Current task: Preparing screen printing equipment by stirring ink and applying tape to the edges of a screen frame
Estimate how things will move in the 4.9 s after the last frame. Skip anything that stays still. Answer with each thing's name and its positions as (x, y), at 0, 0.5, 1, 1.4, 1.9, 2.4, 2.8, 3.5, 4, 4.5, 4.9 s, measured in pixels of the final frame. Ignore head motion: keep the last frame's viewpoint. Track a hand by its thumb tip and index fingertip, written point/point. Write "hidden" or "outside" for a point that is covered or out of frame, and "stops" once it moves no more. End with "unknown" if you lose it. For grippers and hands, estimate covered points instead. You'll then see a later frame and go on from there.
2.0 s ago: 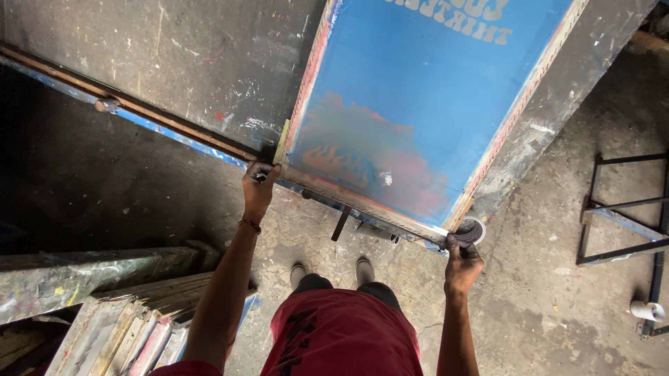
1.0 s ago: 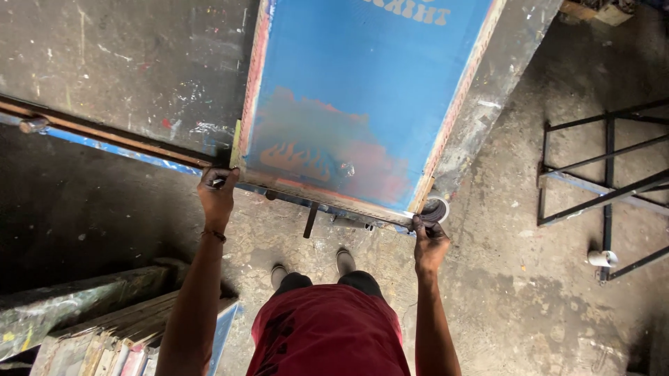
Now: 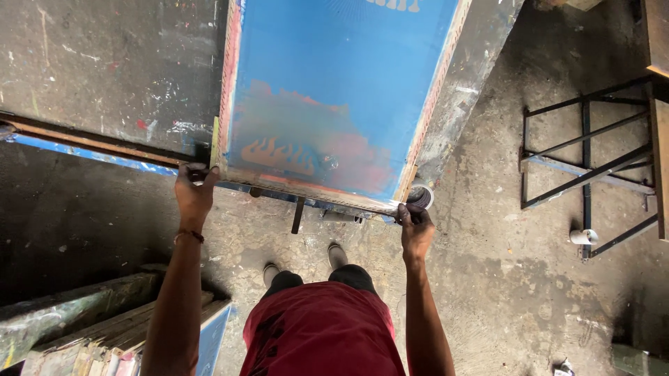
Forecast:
strip of clear tape: (307, 191) (318, 197) (319, 200) (324, 198) (324, 191) (294, 174) (300, 175) (321, 174) (322, 182) (331, 179) (329, 176)
left hand: (216, 169)/(203, 169) (234, 171)/(230, 169) (322, 224)/(318, 197) (280, 200)/(262, 175) (283, 189)/(259, 167) (372, 206)/(363, 179) (374, 205)/(366, 179) (354, 203)/(348, 175) (261, 175)/(243, 151) (264, 180)/(257, 138) (263, 180)/(257, 139)
right hand: (398, 203)/(404, 206) (407, 205)/(411, 207) (337, 225)/(346, 200) (353, 227)/(373, 198) (369, 223)/(395, 196) (407, 201)/(426, 177) (411, 194)/(419, 169) (377, 201)/(383, 176) (340, 207)/(342, 190) (313, 190)/(318, 177) (297, 189)/(303, 175)

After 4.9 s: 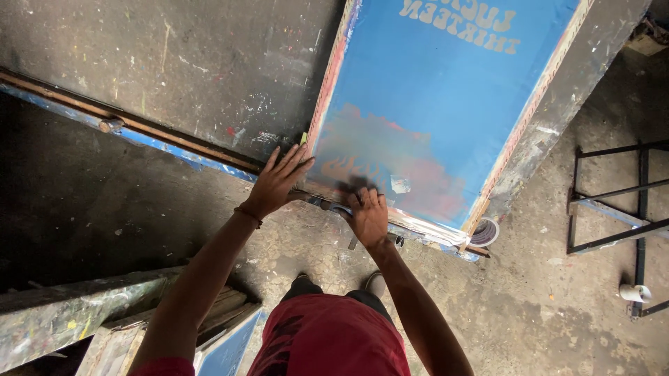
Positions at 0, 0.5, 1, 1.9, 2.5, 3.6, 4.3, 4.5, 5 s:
strip of clear tape: (378, 209) (379, 209) (355, 207) (328, 196) (322, 196) (320, 202) stops
left hand: (311, 199)/(316, 159) (310, 194)/(315, 160) (334, 205)/(336, 169) (384, 236)/(397, 200) (393, 235)/(410, 211) (398, 240)/(419, 218) (396, 233)/(411, 235) (401, 232)/(413, 235) (402, 237)/(415, 231)
right hand: (340, 213)/(350, 201) (352, 216)/(358, 202) (380, 231)/(387, 217) (399, 240)/(405, 227) (415, 240)/(423, 235) (400, 240)/(404, 243) (407, 242)/(408, 241) stops

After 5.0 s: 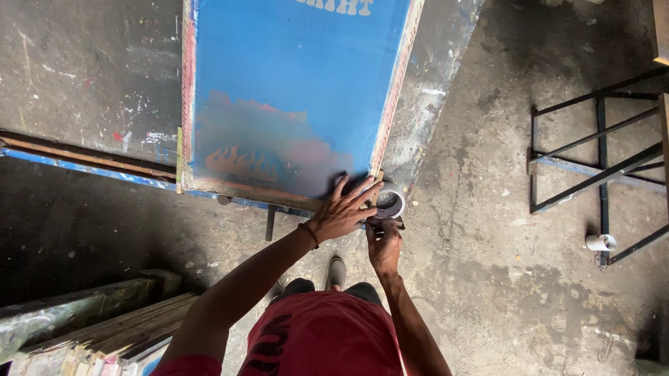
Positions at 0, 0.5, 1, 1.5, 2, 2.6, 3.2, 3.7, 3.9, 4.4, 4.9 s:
strip of clear tape: (274, 196) (277, 198) (271, 192) (270, 192) (280, 194) (287, 198) (311, 208) (322, 205) (323, 203) (320, 207) (311, 208)
left hand: (362, 219)/(372, 211) (369, 219)/(374, 213) (366, 195)/(370, 180) (363, 208)/(369, 192) (367, 206)/(371, 198) (344, 212)/(351, 195) (274, 187)/(277, 179) (248, 175)/(249, 171) (244, 172)/(245, 168) (254, 208)/(231, 176) (279, 207)/(244, 182)
right hand: (367, 224)/(371, 222) (376, 225)/(379, 225) (378, 227)/(377, 223) (376, 225)/(375, 223) (374, 222)/(376, 212) (380, 225)/(383, 213) (404, 230)/(406, 220) (416, 225)/(418, 214) (417, 223)/(419, 214) (414, 229)/(417, 220) (403, 230)/(406, 222)

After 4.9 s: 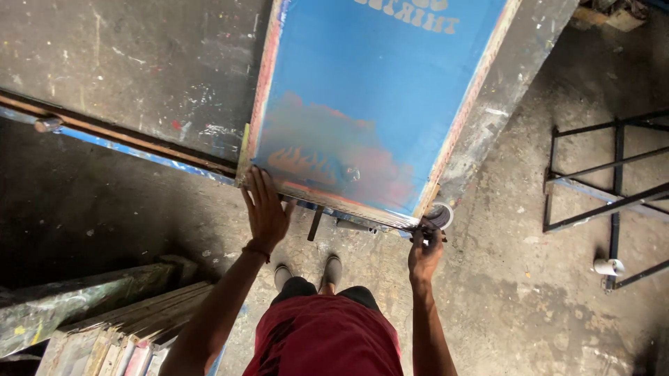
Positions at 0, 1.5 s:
strip of clear tape: (331, 203) (343, 223)
left hand: (301, 200)/(268, 172) (276, 226)/(267, 201)
right hand: (421, 230)/(424, 222) (434, 245)/(439, 241)

